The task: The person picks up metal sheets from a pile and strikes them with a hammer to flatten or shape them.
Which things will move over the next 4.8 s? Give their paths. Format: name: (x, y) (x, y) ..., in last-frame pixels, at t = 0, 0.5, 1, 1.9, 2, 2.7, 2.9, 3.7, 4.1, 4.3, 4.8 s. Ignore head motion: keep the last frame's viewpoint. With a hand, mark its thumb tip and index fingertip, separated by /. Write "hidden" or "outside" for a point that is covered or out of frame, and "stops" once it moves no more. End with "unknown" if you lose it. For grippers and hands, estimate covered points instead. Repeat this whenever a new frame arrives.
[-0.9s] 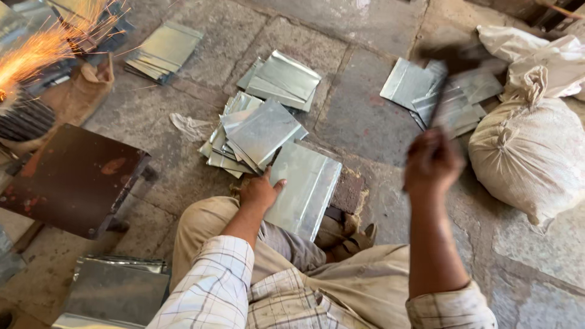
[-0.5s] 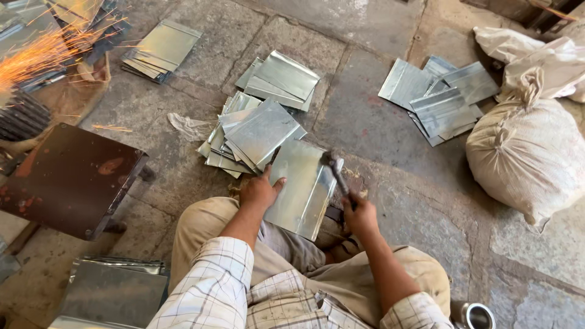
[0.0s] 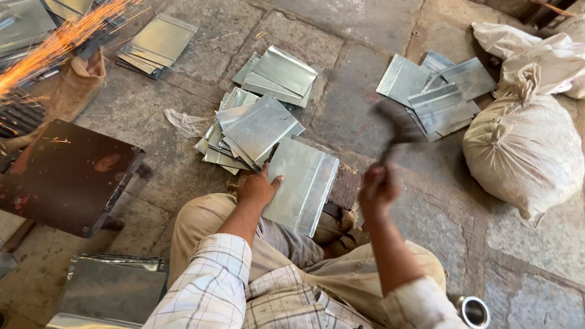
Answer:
ball-peen hammer: (389, 148) (337, 172) (344, 174) (367, 199) (370, 202) (414, 167) (421, 174) (384, 155) (349, 162) (340, 187) (364, 211)
galvanized metal sheet with folded seam: (300, 186) (298, 187) (297, 182) (316, 166) (320, 185) (304, 186) stops
left hand: (283, 179)/(265, 164) (282, 178)/(263, 164) (279, 174)/(260, 164) (283, 162)/(279, 161) (279, 165)/(282, 160) (270, 176)/(279, 165) (272, 175)/(281, 167) (293, 198)/(283, 167) (294, 196)/(283, 167) (292, 196)/(284, 168) (273, 208)/(290, 189)
right hand: (375, 168)/(370, 166) (344, 182)/(348, 174) (347, 195)/(349, 191) (359, 209)/(357, 215) (361, 210)/(359, 216) (396, 193)/(404, 184) (400, 199)/(403, 193) (371, 175)/(372, 173) (352, 186)/(358, 177) (347, 203)/(353, 195) (358, 222)/(359, 229)

